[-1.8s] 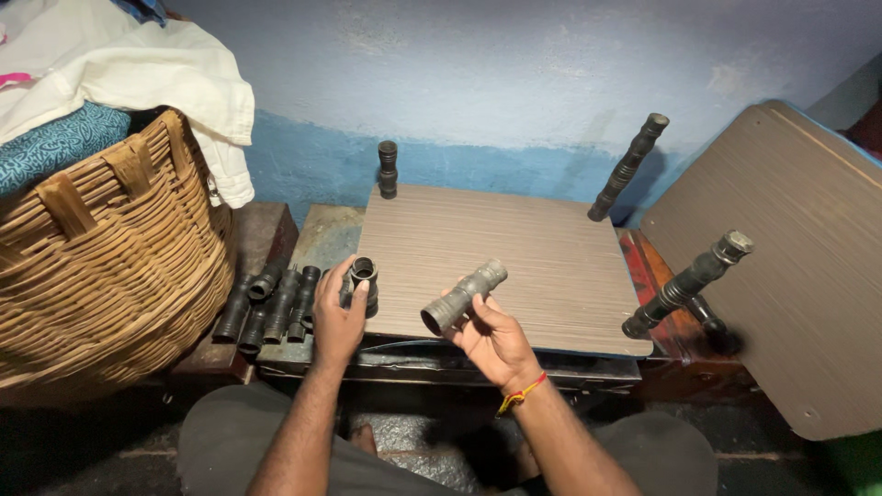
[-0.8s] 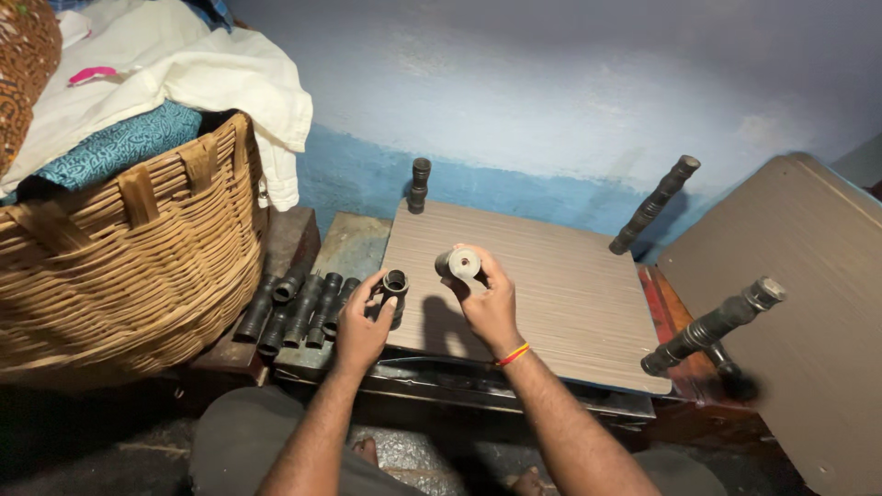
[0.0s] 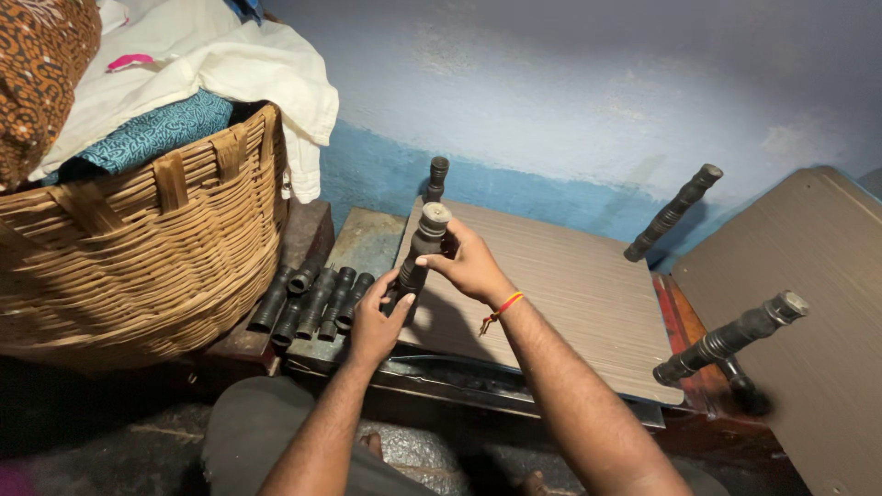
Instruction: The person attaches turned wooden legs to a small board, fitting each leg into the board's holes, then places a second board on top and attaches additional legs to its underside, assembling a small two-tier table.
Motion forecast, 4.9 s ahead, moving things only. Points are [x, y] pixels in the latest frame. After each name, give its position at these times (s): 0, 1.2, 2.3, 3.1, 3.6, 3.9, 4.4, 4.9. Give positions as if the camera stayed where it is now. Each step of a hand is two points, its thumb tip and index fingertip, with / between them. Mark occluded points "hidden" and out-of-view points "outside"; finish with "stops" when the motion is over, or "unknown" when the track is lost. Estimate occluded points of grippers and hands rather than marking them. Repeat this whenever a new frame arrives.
black turned leg segment with a dark end: [739, 382] [739, 382] [739, 382] [732, 372] [743, 371] [809, 364] outside [789, 330]
left hand: [412, 297]/[400, 268] [425, 288]/[407, 260] [533, 325]/[534, 300] [560, 331]/[552, 302] [557, 328]/[547, 301] [558, 333]/[549, 306] [559, 335]/[551, 306] [515, 329]/[503, 296]
right hand: [420, 262]/[422, 226] [406, 264]/[415, 217] [564, 343]/[558, 337] [732, 389]/[752, 388] [740, 382]/[762, 384] [803, 376]/[836, 381] outside [869, 363]/[868, 349]

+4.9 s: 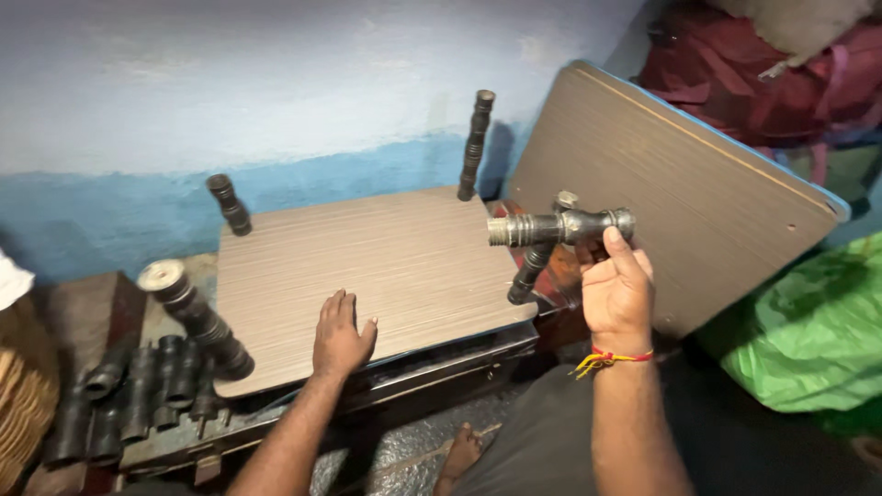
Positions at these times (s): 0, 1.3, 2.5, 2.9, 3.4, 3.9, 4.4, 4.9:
black turned leg segment with a dark end: [561, 227] [313, 206] [236, 145] [221, 149] stops
left hand: [372, 321]/[349, 294] [343, 324]/[324, 301] [336, 321]/[322, 300] stops
right hand: [613, 232]/[612, 219] [320, 201]/[328, 182] [231, 135]/[228, 109] [208, 138]/[207, 112] [201, 139]/[213, 117] [187, 139]/[205, 122] [201, 147]/[198, 125] [209, 149]/[191, 124]

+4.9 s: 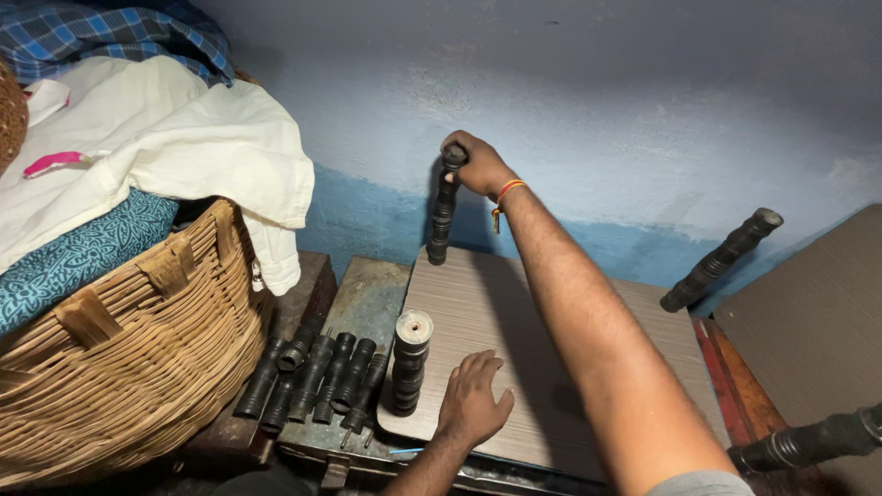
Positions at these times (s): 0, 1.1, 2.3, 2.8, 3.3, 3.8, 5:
left hand: [508, 393]/[498, 359] [508, 390]/[494, 359] [508, 390]/[495, 359] [509, 390]/[496, 361] [507, 392]/[497, 359] [508, 393]/[496, 360] [361, 257]/[360, 240]
right hand: [449, 179]/[444, 153] [437, 181]/[457, 157] [431, 174]/[452, 150] [430, 173]/[446, 135] [442, 170]/[451, 145] [466, 186]/[493, 177] [462, 316]/[477, 291]

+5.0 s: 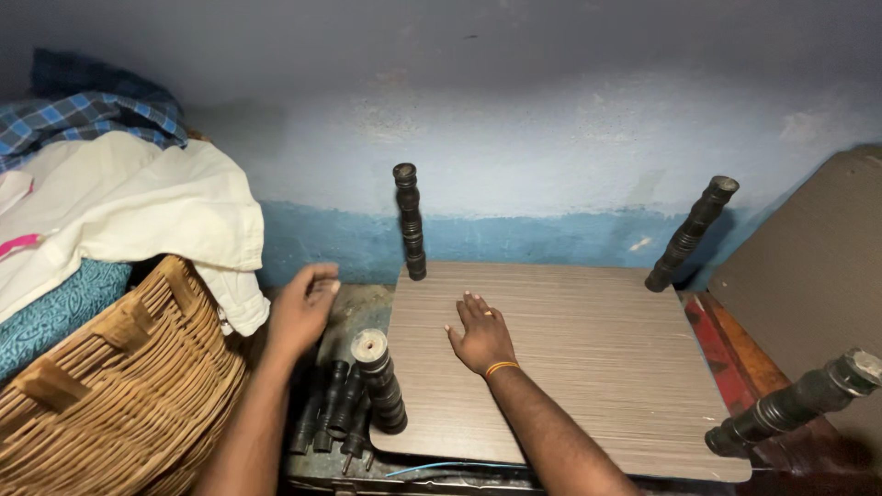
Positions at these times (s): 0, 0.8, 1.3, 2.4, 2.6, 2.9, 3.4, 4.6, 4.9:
left hand: [335, 285]/[332, 270] [430, 204]/[401, 190] [429, 211]/[400, 192] [417, 213]/[407, 190] [419, 202]/[396, 183] [414, 191]/[399, 170] [428, 182]/[397, 168] [419, 192]/[409, 170] [418, 195]/[414, 170]

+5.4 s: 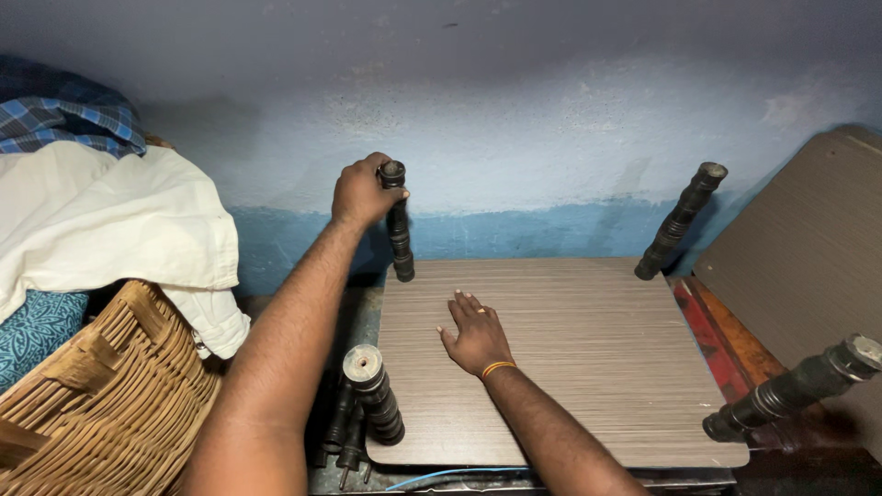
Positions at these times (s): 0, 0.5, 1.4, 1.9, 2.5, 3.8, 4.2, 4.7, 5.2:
left hand: [401, 196]/[389, 169] [406, 178]/[388, 163] [405, 176]/[383, 150] [404, 174]/[377, 164] [402, 178]/[398, 161] [419, 205]/[412, 204] [409, 190]/[397, 189] [412, 221]/[391, 204] [413, 217]/[382, 192]

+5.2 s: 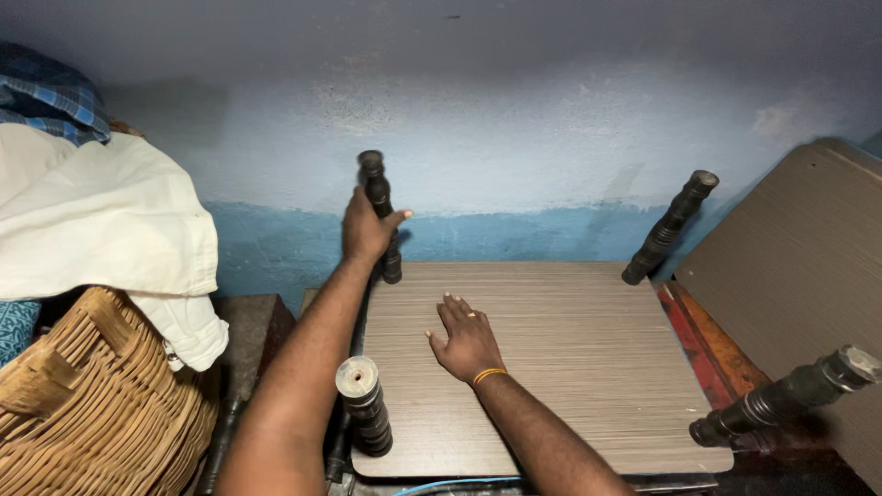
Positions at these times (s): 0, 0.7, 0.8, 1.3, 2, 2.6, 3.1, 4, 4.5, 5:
left hand: [404, 217]/[372, 190] [393, 219]/[385, 197] [393, 221]/[385, 199] [390, 225]/[384, 196] [392, 220]/[378, 196] [394, 216]/[382, 191] [400, 221]/[381, 185] [399, 215]/[385, 193] [404, 220]/[383, 192] [410, 202]/[393, 196]

